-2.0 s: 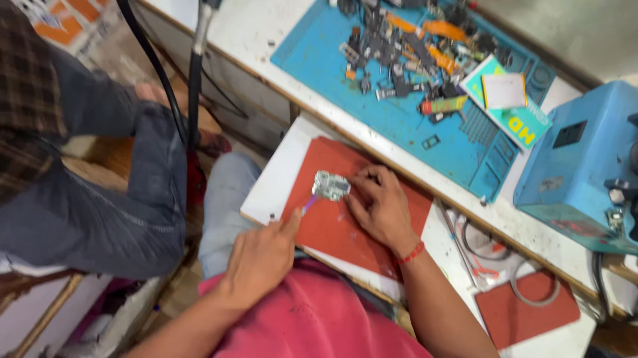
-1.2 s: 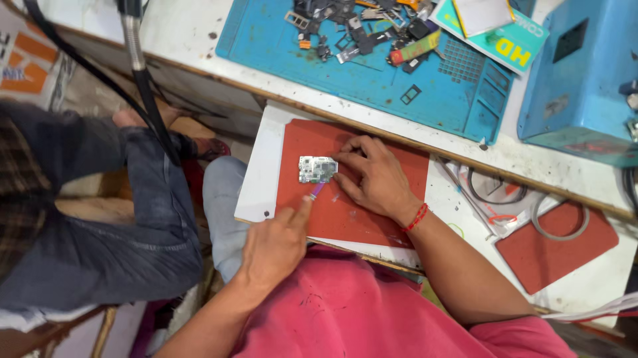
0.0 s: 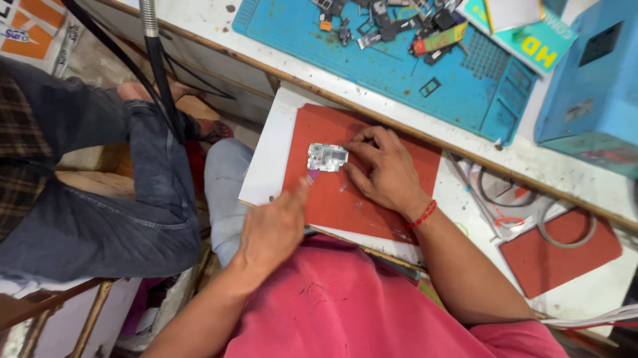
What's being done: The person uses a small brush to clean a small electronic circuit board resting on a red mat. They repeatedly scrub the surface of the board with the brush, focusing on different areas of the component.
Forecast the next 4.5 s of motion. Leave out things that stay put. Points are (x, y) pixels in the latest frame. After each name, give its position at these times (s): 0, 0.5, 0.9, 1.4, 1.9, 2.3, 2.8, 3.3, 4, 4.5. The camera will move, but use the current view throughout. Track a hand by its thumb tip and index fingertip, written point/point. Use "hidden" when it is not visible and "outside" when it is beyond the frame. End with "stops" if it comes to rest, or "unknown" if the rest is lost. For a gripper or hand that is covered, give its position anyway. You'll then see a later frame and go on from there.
purple toothbrush: (305, 187) (303, 182) (295, 172) (308, 167) (300, 194) (307, 207) (339, 187) (378, 178) (372, 167) (372, 174)
left hand: (299, 203)/(303, 178) (297, 203)/(300, 183) (289, 197)/(294, 173) (296, 198)/(299, 167) (286, 221)/(292, 185) (295, 229)/(300, 198) (329, 200)/(341, 204) (327, 180)/(310, 150) (325, 177)/(313, 148) (325, 172)/(311, 149)
right hand: (351, 167)/(349, 146) (352, 171)/(350, 150) (352, 167)/(351, 146) (353, 169)/(350, 147) (349, 166)/(348, 145) (349, 167)/(347, 147) (341, 184)/(325, 182) (370, 184)/(366, 154) (367, 185)/(349, 155) (374, 190)/(361, 154)

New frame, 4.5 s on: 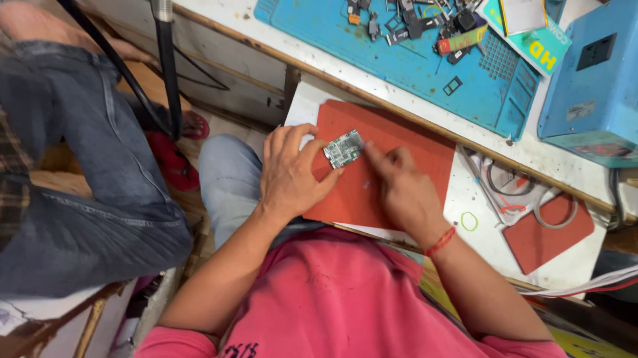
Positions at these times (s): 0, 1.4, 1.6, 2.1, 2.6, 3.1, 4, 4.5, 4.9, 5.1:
purple toothbrush: (383, 169) (374, 173) (374, 176) (367, 178) (369, 181) (375, 179) (371, 187) (360, 177) (368, 181) (373, 175)
left hand: (339, 169)/(325, 145) (338, 174)/(327, 149) (337, 174)/(326, 149) (338, 173)/(326, 148) (338, 171)/(326, 146) (336, 170)/(326, 144) (337, 171)/(331, 138) stops
right hand: (385, 185)/(371, 149) (384, 185)/(369, 148) (379, 186)/(363, 147) (378, 184)/(361, 148) (379, 189)/(360, 154) (380, 192)/(361, 155) (385, 196)/(364, 158) (372, 194)/(352, 160) (378, 187)/(360, 151) (376, 189)/(358, 155)

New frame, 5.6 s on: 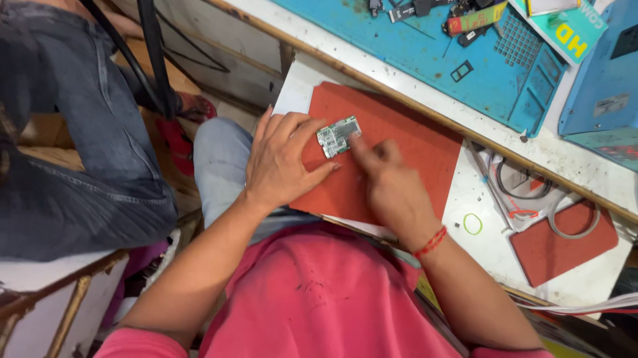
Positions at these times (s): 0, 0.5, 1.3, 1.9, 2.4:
purple toothbrush: (370, 164) (405, 149) (446, 121) (456, 154) (456, 154)
small green circuit board: (339, 136) (339, 138) (342, 114) stops
black hot air gun with hose: hidden hidden outside (345, 94) (318, 187)
left hand: (331, 166)/(321, 124) (333, 162)/(318, 133) outside (304, 110)/(258, 60) (328, 216)/(299, 154)
right hand: (373, 170)/(355, 137) (401, 159)/(393, 130) (449, 128)/(457, 111) (401, 162)/(476, 121) (326, 183)/(339, 148)

